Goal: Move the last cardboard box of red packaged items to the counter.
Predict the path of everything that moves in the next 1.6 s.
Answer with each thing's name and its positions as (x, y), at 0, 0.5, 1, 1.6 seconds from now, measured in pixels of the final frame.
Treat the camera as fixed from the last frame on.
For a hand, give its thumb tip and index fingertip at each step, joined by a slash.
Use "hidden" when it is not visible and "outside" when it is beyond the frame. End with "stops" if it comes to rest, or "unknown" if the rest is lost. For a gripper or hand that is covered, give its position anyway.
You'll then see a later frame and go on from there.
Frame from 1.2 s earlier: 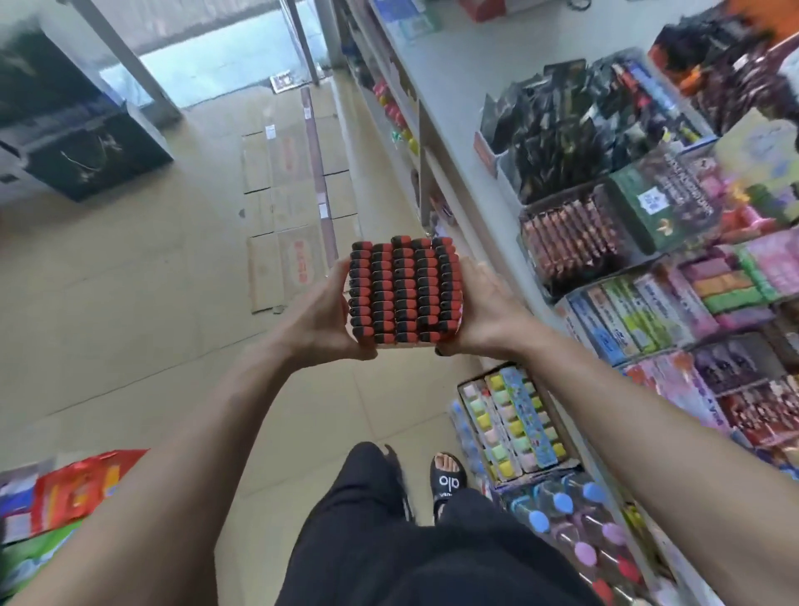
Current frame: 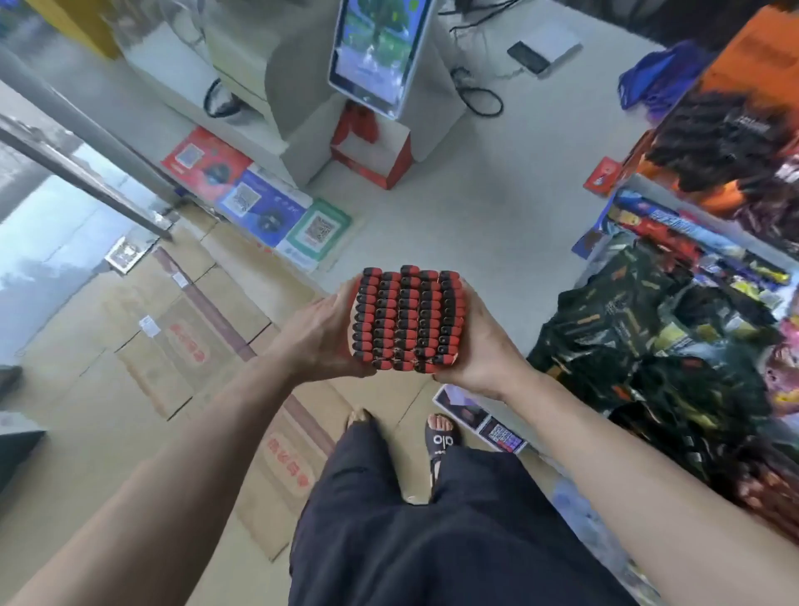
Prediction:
cardboard box of red and black items: (407, 320) (448, 269) (465, 269) (499, 273)
left hand: (381, 366)/(373, 280) (410, 292)/(440, 218) (428, 286)/(466, 224) (474, 294)/(497, 239)
right hand: (424, 369)/(432, 280) (436, 305)/(489, 248) (455, 290)/(517, 278) (469, 321)/(502, 318)

